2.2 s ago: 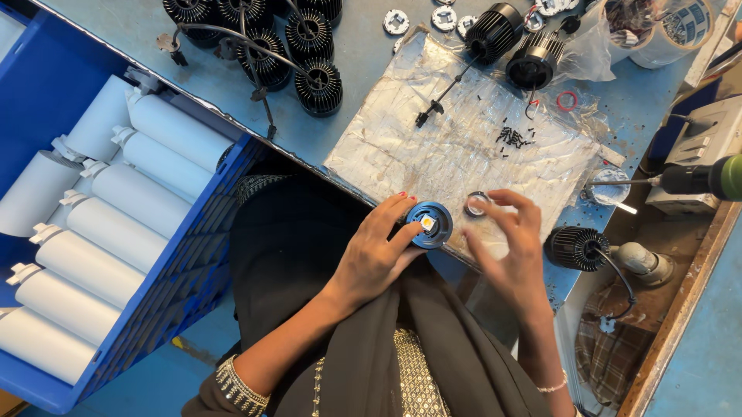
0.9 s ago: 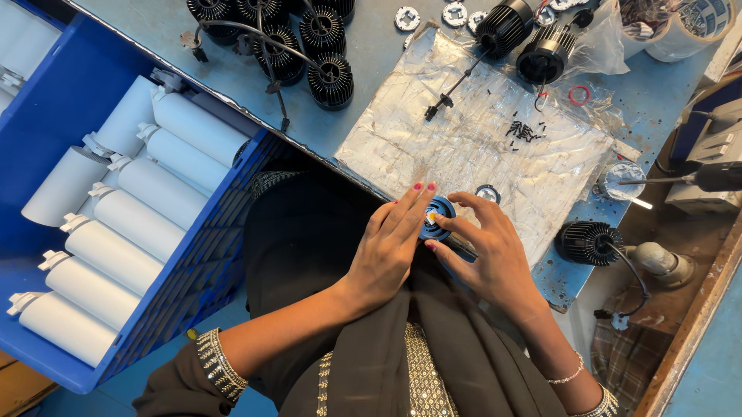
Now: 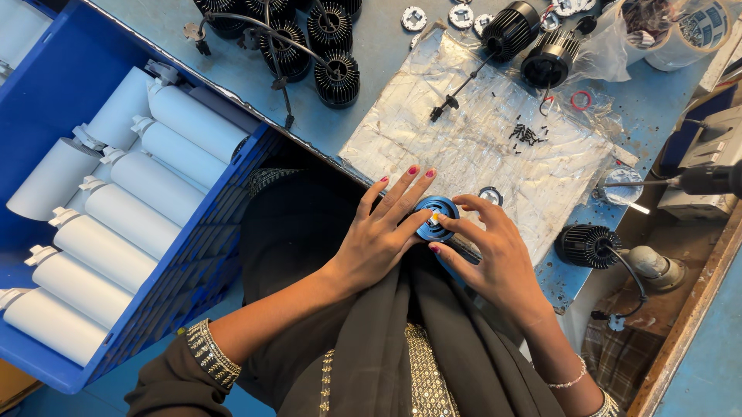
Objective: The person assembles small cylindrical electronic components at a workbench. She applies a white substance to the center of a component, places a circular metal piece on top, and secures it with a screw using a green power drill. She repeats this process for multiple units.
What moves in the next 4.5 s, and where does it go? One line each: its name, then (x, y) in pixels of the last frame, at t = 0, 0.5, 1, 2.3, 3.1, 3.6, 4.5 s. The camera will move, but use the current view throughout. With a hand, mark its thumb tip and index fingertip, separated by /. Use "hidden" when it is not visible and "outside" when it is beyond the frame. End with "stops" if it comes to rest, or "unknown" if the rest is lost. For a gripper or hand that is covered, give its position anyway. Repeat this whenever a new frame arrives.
round white LED holder disc with black rim: (490, 197) (490, 197) (490, 197) (490, 197) (490, 197) (486, 201) (428, 215)
left hand: (425, 237)/(431, 212) (420, 237)/(427, 219) (417, 237)/(421, 224) (418, 234)/(419, 222) (417, 242)/(422, 212) (421, 246)/(415, 194) (420, 243)/(416, 194)
right hand: (436, 251)/(444, 225) (440, 249)/(444, 222) (460, 243)/(450, 225) (459, 251)/(436, 231) (477, 217)/(497, 187) (477, 217)/(495, 192) (426, 234)/(442, 211)

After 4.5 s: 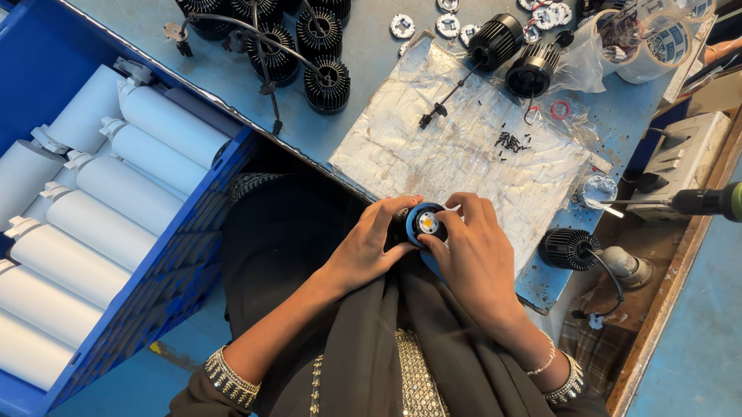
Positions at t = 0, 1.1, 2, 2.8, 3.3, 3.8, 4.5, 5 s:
left hand: (415, 249)/(414, 201) (411, 239)/(421, 223) (402, 245)/(420, 230) (408, 240)/(414, 230) (408, 248)/(433, 229) (413, 252)/(434, 232) (423, 250)/(431, 221) (422, 254)/(430, 223)
right hand: (423, 241)/(438, 218) (445, 249)/(440, 229) (447, 247)/(442, 221) (453, 247)/(438, 222) (434, 266)/(449, 212) (428, 264)/(434, 206) (438, 259)/(443, 218) (435, 260)/(442, 221)

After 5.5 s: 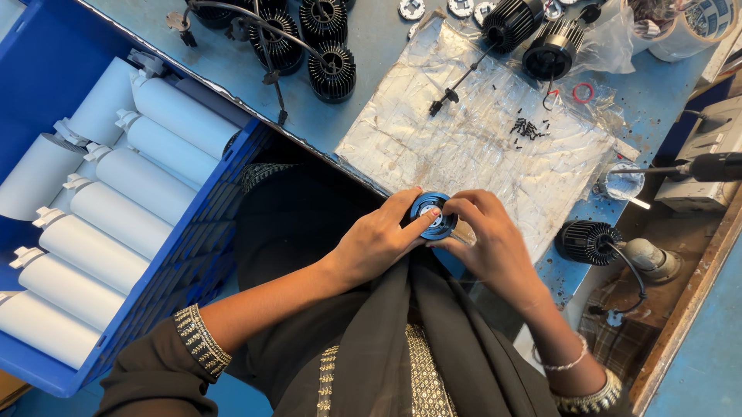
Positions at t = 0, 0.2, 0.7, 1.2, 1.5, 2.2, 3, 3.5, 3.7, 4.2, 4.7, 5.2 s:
right hand: (436, 245)/(448, 206) (420, 246)/(451, 197) (446, 239)/(430, 191) (444, 233)/(435, 194) (443, 234)/(439, 200) (439, 247)/(441, 195) (432, 249)/(443, 214) (421, 245)/(447, 217) (419, 246)/(446, 217) (414, 247)/(446, 219) (414, 249)/(439, 209) (524, 147)/(525, 137)

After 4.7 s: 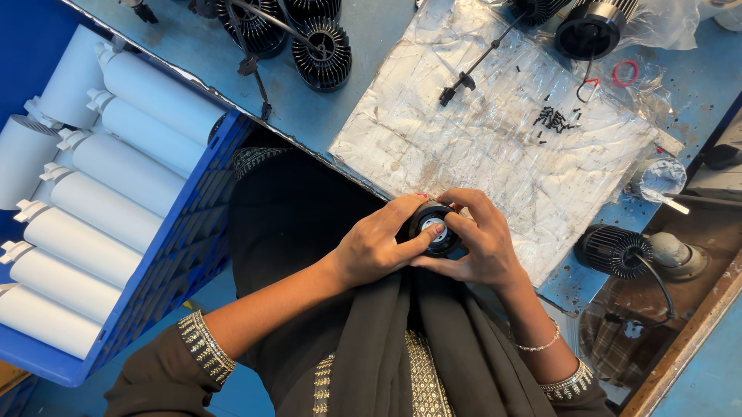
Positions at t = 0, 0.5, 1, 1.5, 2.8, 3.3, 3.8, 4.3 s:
green electric screwdriver: outside outside outside outside outside (711, 257) (690, 243) (627, 293)
small black screw: hidden hidden (527, 143) (442, 226) hidden hidden hidden hidden
right hand: (416, 260)/(445, 219) (547, 149)/(549, 136) (526, 148)/(529, 145) (450, 236)/(449, 220) outside outside/(741, 254) outside outside/(636, 227)

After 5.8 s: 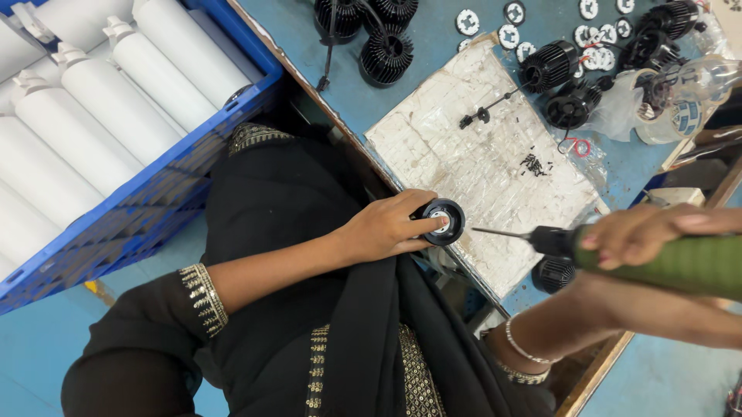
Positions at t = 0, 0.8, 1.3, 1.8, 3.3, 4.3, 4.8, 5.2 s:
green electric screwdriver: (655, 256) outside stops
small black screw: hidden hidden (522, 171) (485, 197) (489, 187) hidden hidden hidden
right hand: outside/(657, 247) (558, 186)/(560, 179) (523, 173)/(524, 170) (487, 202)/(483, 197) (486, 193)/(490, 191) (473, 220)/(453, 200) (453, 242)/(456, 204) (455, 243)/(457, 204)

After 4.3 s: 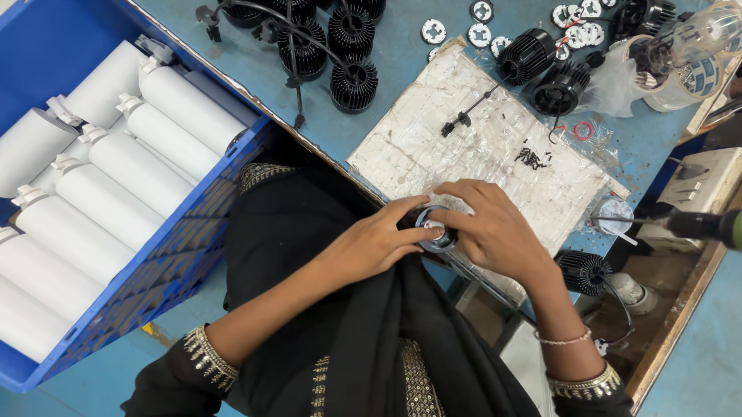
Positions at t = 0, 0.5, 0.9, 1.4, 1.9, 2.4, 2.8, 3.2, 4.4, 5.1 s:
small black screw: hidden hidden hidden (482, 195) (482, 195) (477, 211) (443, 232) (443, 230) hidden hidden
right hand: (463, 230)/(437, 214) (444, 257)/(441, 217) (445, 259)/(442, 217) (445, 261)/(444, 223) (492, 202)/(492, 191) (478, 213)/(478, 207) (448, 241)/(447, 226) (448, 238)/(447, 227) (507, 162)/(510, 158) (432, 229)/(431, 215)

